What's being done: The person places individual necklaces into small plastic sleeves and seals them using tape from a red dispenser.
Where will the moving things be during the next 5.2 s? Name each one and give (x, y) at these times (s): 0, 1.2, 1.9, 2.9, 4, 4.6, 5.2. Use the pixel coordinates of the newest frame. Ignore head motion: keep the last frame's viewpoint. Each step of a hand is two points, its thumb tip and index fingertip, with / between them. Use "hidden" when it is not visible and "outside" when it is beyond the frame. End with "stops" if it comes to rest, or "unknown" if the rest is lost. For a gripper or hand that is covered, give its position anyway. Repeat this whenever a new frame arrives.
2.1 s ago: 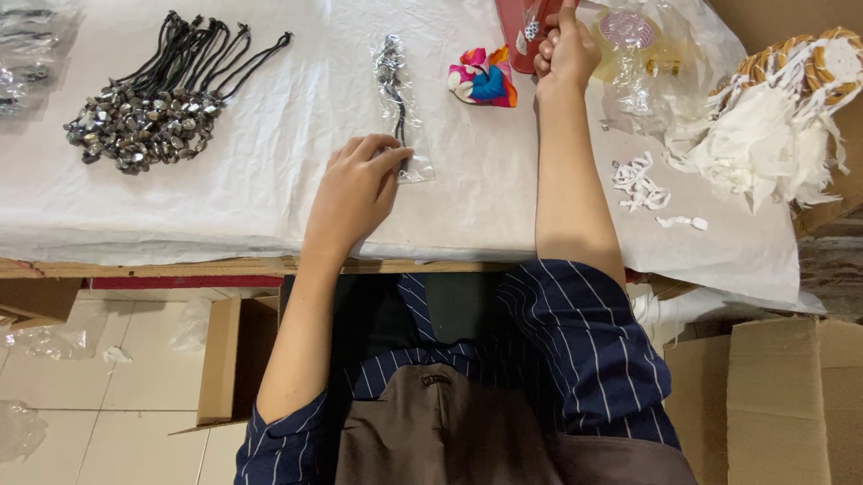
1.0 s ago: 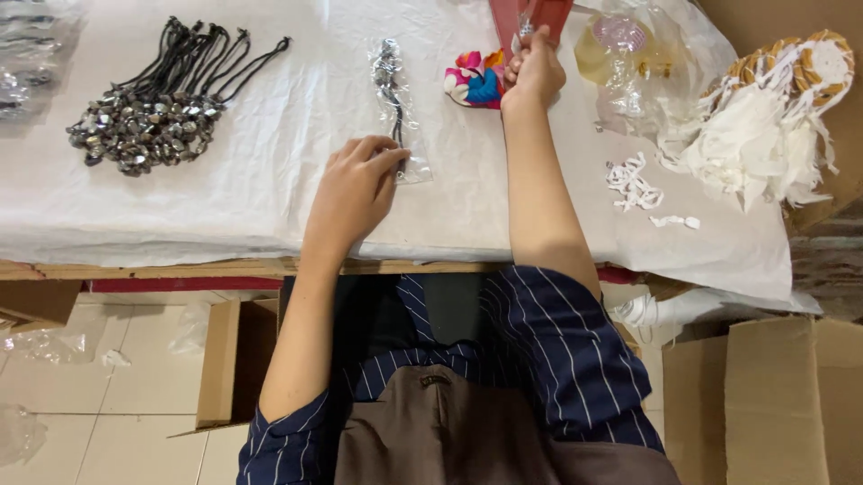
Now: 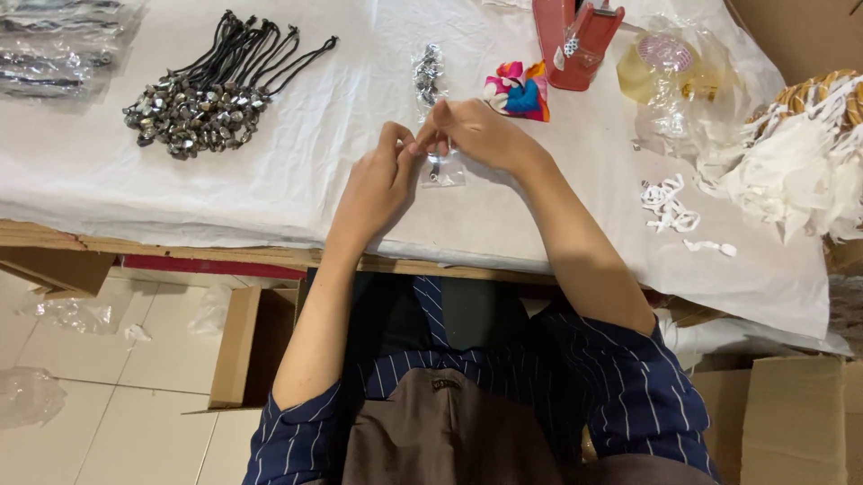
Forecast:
left hand: (413, 149)/(412, 146) (437, 168)/(440, 152) (440, 175)/(447, 170) (442, 180)/(448, 169) (442, 180)/(449, 173) (440, 181)/(444, 175) (433, 183)/(434, 158)
right hand: (433, 100)/(416, 152) (440, 109)/(440, 52) (444, 101)/(443, 77) (447, 130)/(446, 132) (448, 129)/(445, 135) (446, 130)/(444, 136) (440, 136)/(447, 130)

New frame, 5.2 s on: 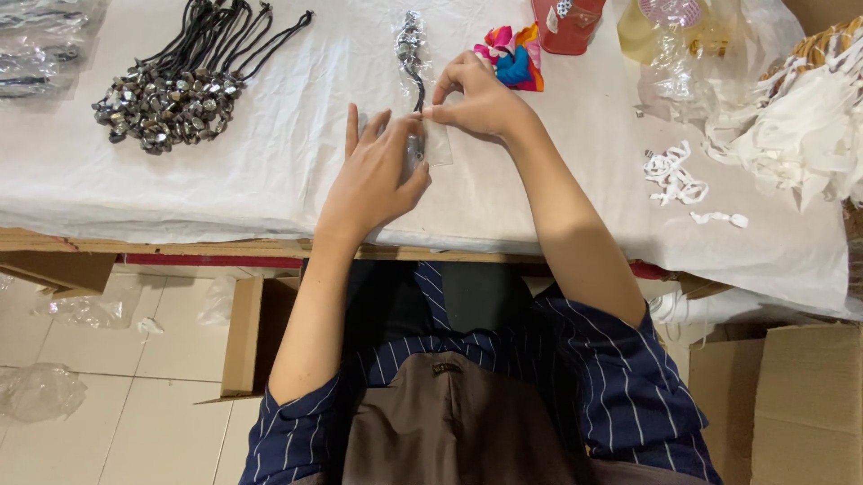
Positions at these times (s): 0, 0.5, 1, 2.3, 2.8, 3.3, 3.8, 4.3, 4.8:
necklace in clear plastic sleeve: (419, 88) (419, 88) (419, 88) (386, 50) (427, 38) outside outside outside outside
left hand: (418, 165)/(418, 138) (423, 164)/(408, 125) (422, 165)/(412, 146) (405, 87)/(401, 59) (367, 127)/(371, 98) outside (324, 28)/(325, 18) (286, 119)/(284, 101) (299, 116)/(302, 95)
right hand: (426, 113)/(434, 106) (432, 90)/(431, 107) (402, 110)/(437, 107) (413, 91)/(395, 84) outside outside (363, 0)/outside outside outside

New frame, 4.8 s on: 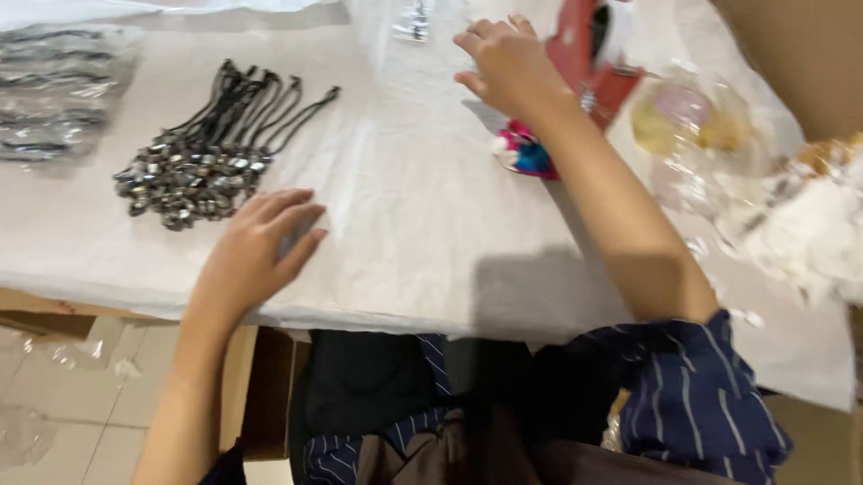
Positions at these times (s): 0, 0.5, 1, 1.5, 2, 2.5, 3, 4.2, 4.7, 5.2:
pink, blue and orange cloth: (526, 152) (526, 152) (526, 152) (526, 152) (526, 152) (526, 152) (526, 152) (378, 205) (465, 131) (433, 174)
empty clear plastic sleeve: (688, 159) (688, 159) (764, 115) (409, 112) (399, 156) (410, 159) (417, 158) (426, 164) (413, 171) (416, 199)
left hand: (325, 234)/(326, 209) (331, 239)/(334, 216) (335, 256)/(334, 229) (330, 172)/(325, 164) (327, 193)/(313, 206) (325, 191)/(327, 185) (341, 196)/(338, 195) (386, 274)/(390, 261) (385, 280)/(381, 269) (385, 287)/(376, 285)
right hand: (458, 81)/(457, 42) (705, 223)/(729, 152) (830, 112)/(832, 98) (519, 88)/(513, 92) (491, 135)/(479, 134) (513, 123)/(507, 128) (524, 98)/(523, 109) (391, 231)/(377, 226) (460, 143)/(451, 119) (423, 182)/(427, 173)

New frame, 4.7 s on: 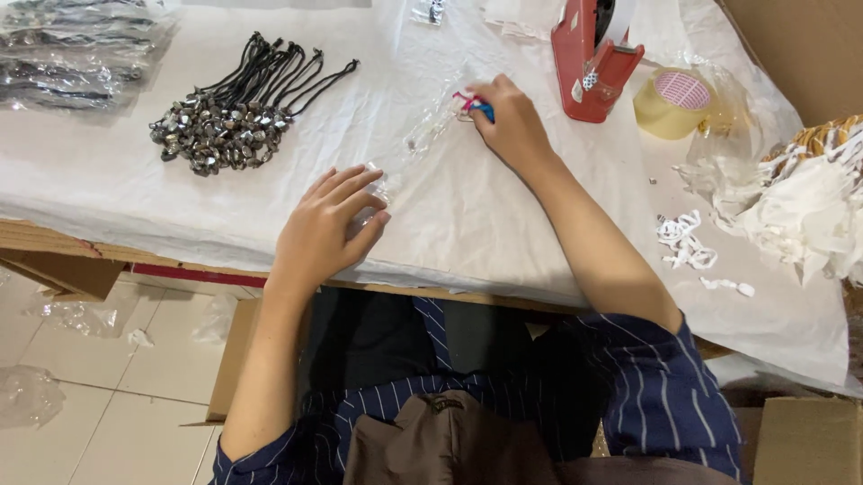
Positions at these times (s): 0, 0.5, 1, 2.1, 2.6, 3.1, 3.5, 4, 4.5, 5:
pink, blue and orange cloth: (476, 108) (443, 144) (513, 96) (386, 166) (418, 154) (406, 169) (529, 107) (430, 163) (518, 112) (546, 108)
empty clear plastic sleeve: (423, 135) (427, 161) (444, 159) (464, 149) (477, 140) (471, 132) (462, 149) (490, 136) (454, 153) (455, 156)
left hand: (387, 217)/(384, 208) (387, 222)/(379, 221) (393, 229)/(388, 226) (353, 183)/(339, 151) (400, 197)/(405, 177) (392, 194)/(395, 189) (395, 197)/(395, 192) (403, 202)/(410, 188) (401, 205)/(410, 191) (403, 222)/(413, 209)
right hand: (470, 115)/(463, 90) (432, 145)/(436, 137) (507, 96)/(517, 100) (396, 180)/(384, 157) (415, 165)/(403, 149) (401, 176)/(401, 173) (534, 107)/(528, 101) (431, 172)/(418, 158) (522, 112)/(520, 109) (546, 104)/(548, 111)

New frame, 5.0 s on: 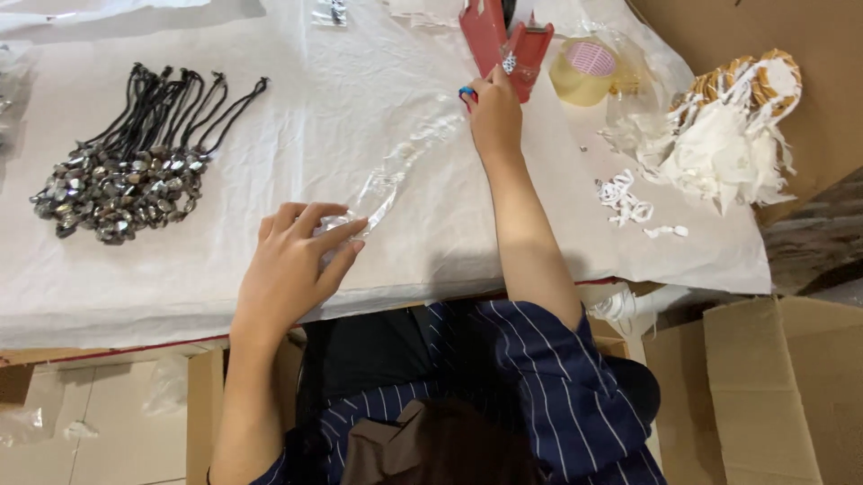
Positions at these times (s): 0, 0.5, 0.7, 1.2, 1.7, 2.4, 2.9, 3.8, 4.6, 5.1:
pink, blue and orange cloth: (468, 94) (474, 97) (395, 154) (460, 97) (399, 181) (481, 94) (499, 79) (514, 124) (454, 143) (505, 116)
empty clear plastic sleeve: (395, 164) (404, 159) (391, 181) (398, 178) (378, 179) (414, 167) (339, 133) (393, 157) (391, 182) (400, 174)
left hand: (358, 245)/(364, 228) (360, 249)/(364, 229) (357, 251)/(365, 231) (357, 256)/(362, 242) (358, 244)/(361, 230) (353, 239)/(356, 225) (300, 234)/(317, 210) (332, 222)/(315, 214) (336, 219)/(324, 207) (335, 213)/(326, 206)
right hand: (467, 90)/(471, 96) (462, 91)/(468, 75) (381, 159)/(378, 143) (452, 99)/(457, 91) (386, 192)/(380, 178) (486, 92)/(482, 88) (499, 62)/(500, 49) (534, 134)/(534, 119) (458, 139)/(453, 140) (501, 106)/(494, 88)

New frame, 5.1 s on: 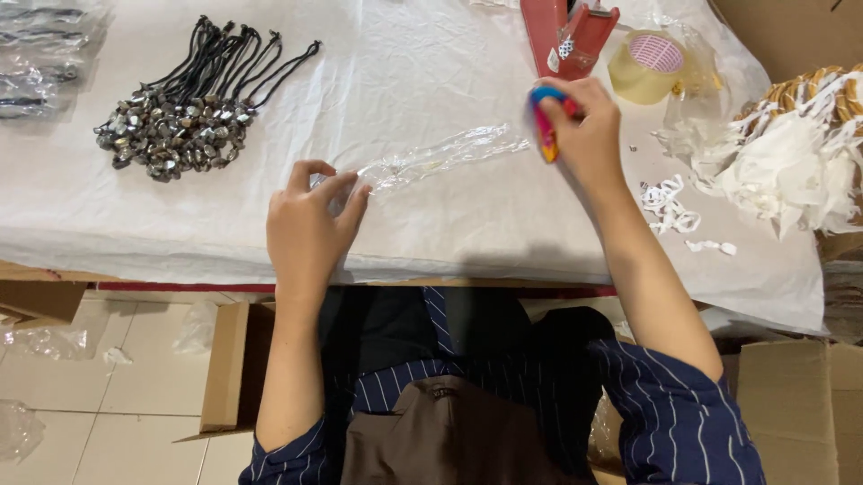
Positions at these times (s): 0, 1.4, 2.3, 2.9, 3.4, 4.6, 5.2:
pink, blue and orange cloth: (549, 110) (587, 91) (546, 116) (476, 148) (485, 156) (481, 184) (463, 216)
empty clear plastic sleeve: (431, 158) (432, 158) (460, 153) (440, 136) (451, 151) (449, 141) (450, 164)
left hand: (364, 188)/(356, 180) (364, 166)/(347, 180) (390, 167)/(373, 190) (408, 171)/(393, 198) (451, 139)/(456, 118) (464, 144)/(453, 103) (461, 140)/(454, 125)
right hand: (545, 100)/(541, 80) (591, 77)/(590, 66) (551, 108)/(542, 104) (472, 155)/(444, 156) (480, 150)/(465, 132) (484, 188)/(472, 173) (452, 247)/(457, 218)

